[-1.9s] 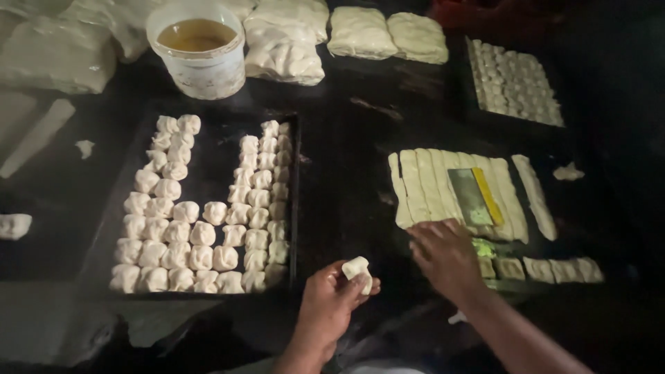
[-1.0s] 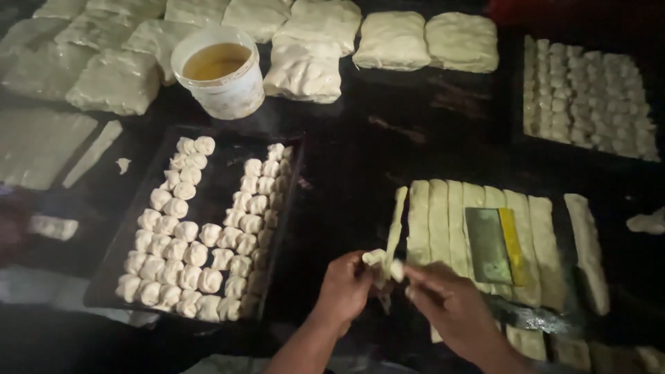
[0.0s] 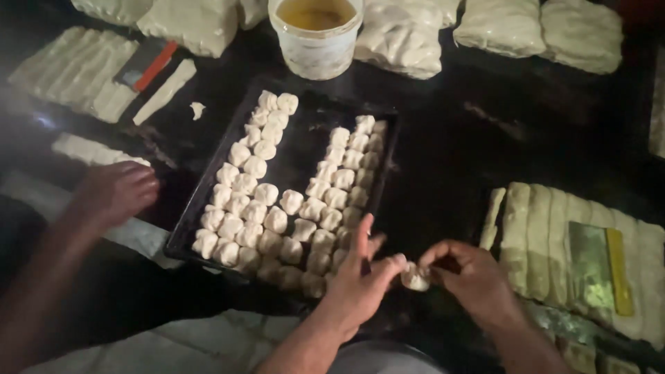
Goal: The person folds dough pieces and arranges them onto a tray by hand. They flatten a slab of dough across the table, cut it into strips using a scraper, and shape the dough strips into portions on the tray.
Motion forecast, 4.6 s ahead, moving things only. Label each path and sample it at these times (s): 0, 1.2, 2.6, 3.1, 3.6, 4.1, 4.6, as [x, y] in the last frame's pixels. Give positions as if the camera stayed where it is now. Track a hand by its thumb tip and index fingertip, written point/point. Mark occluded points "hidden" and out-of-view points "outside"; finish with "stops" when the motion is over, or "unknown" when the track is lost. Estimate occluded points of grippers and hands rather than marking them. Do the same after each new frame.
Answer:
small dough piece: [415, 276] [348, 107] [330, 117] stops
small dough piece: hidden hidden [497, 353] [492, 337] [517, 349] [504, 337] [435, 300]
left hand: [400, 261]/[369, 217] [304, 309]/[296, 294] [487, 360]/[477, 334] [486, 328]/[500, 333] [526, 373]/[508, 365] [513, 355]/[521, 345] [429, 314]/[417, 261]
right hand: [424, 272]/[421, 260] [359, 119]/[353, 107] [506, 358]/[506, 334] [498, 367]/[513, 339] [521, 346]/[506, 322] outside/[524, 358] [443, 307]/[435, 276]

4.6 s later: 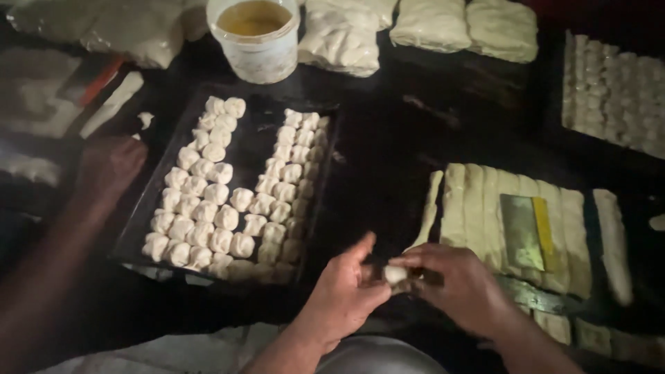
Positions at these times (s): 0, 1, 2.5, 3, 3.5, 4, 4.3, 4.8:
small dough piece: [395, 274] [270, 169] hidden [252, 174] stops
small dough piece: hidden hidden [379, 268] [406, 234] [446, 284] [464, 292] [471, 298] [452, 276]
left hand: [387, 284]/[377, 240] [229, 216]/[219, 195] [392, 268]/[393, 259] [409, 238]/[404, 227] [458, 305]/[462, 292] [466, 283]/[471, 282] [494, 311]/[480, 301] [462, 291]/[465, 280]
right hand: [405, 281]/[396, 254] [251, 176]/[250, 148] [419, 281]/[421, 268] [417, 290]/[412, 279] [462, 287]/[464, 269] [467, 323]/[472, 299] [486, 296]/[479, 270] [466, 304]/[477, 288]

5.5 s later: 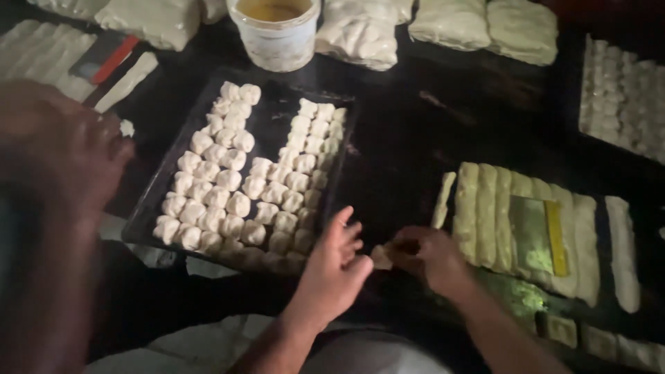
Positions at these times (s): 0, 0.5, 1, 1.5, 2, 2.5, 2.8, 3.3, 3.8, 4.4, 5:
small dough piece: [381, 257] [377, 249] [267, 144] [270, 146] [272, 147] stops
small dough piece: [560, 330] hidden hidden hidden [541, 305] [391, 243] [418, 224] [453, 259] [471, 277] [405, 248] [318, 195]
thin dough strip: [443, 201] [443, 201] [443, 201] [443, 201] [443, 201] [450, 215] [445, 206] [457, 208] [457, 208] [444, 215] [439, 215]
left hand: [368, 258]/[355, 213] [306, 262]/[305, 236] [269, 211]/[268, 198] [284, 163]/[293, 154] [312, 178]/[320, 150] [401, 251]/[401, 244] [417, 225]/[418, 223] [465, 277]/[467, 271] [467, 274]/[465, 270] [409, 258]/[416, 245] [311, 230]/[295, 202]
right hand: [393, 256]/[388, 242] [382, 239]/[381, 231] [275, 139]/[275, 135] [482, 211]/[478, 194] [556, 310]/[556, 293] [432, 277]/[429, 261] [410, 284]/[406, 276] [458, 257]/[459, 246] [469, 277]/[465, 265] [415, 290]/[424, 268] [328, 183]/[324, 176]

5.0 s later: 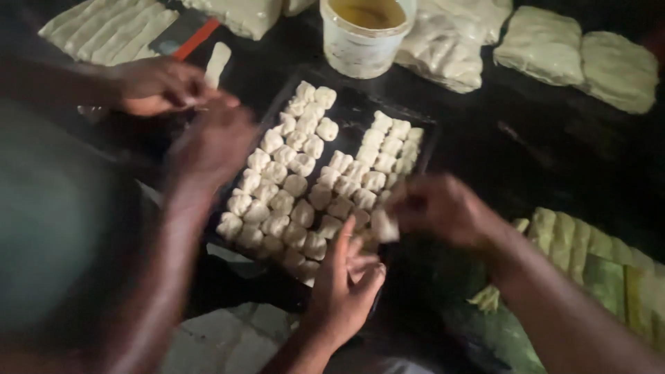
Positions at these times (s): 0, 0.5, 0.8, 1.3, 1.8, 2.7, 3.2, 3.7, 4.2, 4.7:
small dough piece: [383, 224] [371, 138] [347, 148] stops
small dough piece: outside outside outside outside outside [542, 349] [485, 303] [467, 289] [495, 296] [493, 300]
thin dough strip: [504, 265] [504, 265] [504, 265] [504, 265] [504, 265] [504, 265] [504, 265] [527, 262] [537, 274] [539, 276]
left hand: [383, 268]/[367, 232] [364, 264]/[365, 247] [368, 190]/[361, 173] [415, 215]/[421, 198] outside outside/[556, 344] [494, 317]/[496, 307] [473, 293]/[473, 274] [502, 304]/[499, 285] [500, 313]/[501, 303]
right hand: [400, 217]/[395, 206] [378, 134]/[384, 124] [498, 224]/[489, 211] outside outside [545, 352]/[540, 335] [490, 347]/[507, 340] [504, 317]/[505, 302] outside [496, 343]/[506, 330]

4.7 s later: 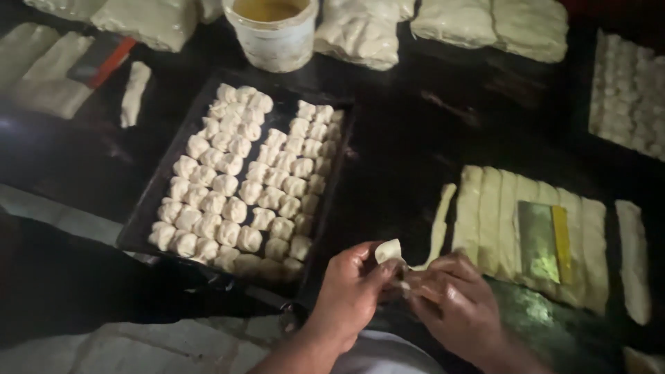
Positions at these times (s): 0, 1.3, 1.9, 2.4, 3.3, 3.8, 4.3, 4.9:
small dough piece: [389, 252] [276, 112] hidden hidden [296, 119] [296, 119] [296, 119] hidden
small dough piece: hidden hidden [655, 359] outside [533, 337] [443, 309] [416, 288] [322, 211]
thin dough strip: [439, 223] hidden [459, 230] stops
left hand: [396, 263]/[402, 255] [259, 230]/[258, 215] [347, 258]/[350, 246] outside/[544, 348] [506, 348]/[487, 343] [428, 324]/[414, 318] [412, 293]/[422, 283] [320, 266]/[303, 220]
right hand: [407, 293]/[410, 279] [283, 103]/[281, 98] [659, 343]/[650, 322] outside/[549, 356] [534, 340]/[537, 325] [460, 308]/[452, 288] [420, 325]/[428, 299] [348, 206]/[345, 193]

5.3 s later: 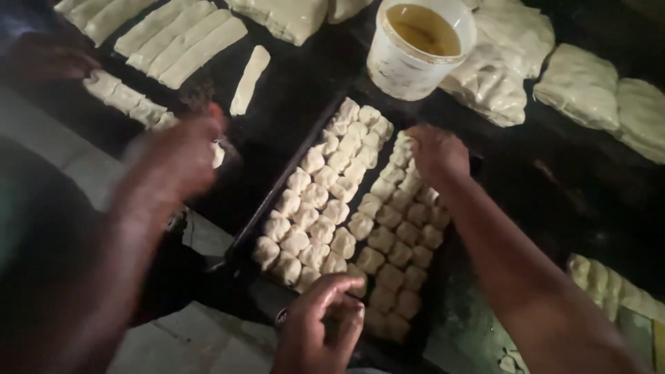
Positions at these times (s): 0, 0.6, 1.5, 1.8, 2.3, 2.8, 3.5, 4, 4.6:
small dough piece: hidden hidden outside outside hidden hidden outside [478, 340] [507, 217]
left hand: [359, 312]/[359, 282] [363, 310]/[365, 290] outside outside unknown
right hand: [419, 138]/[411, 127] [459, 165]/[454, 158] outside outside unknown

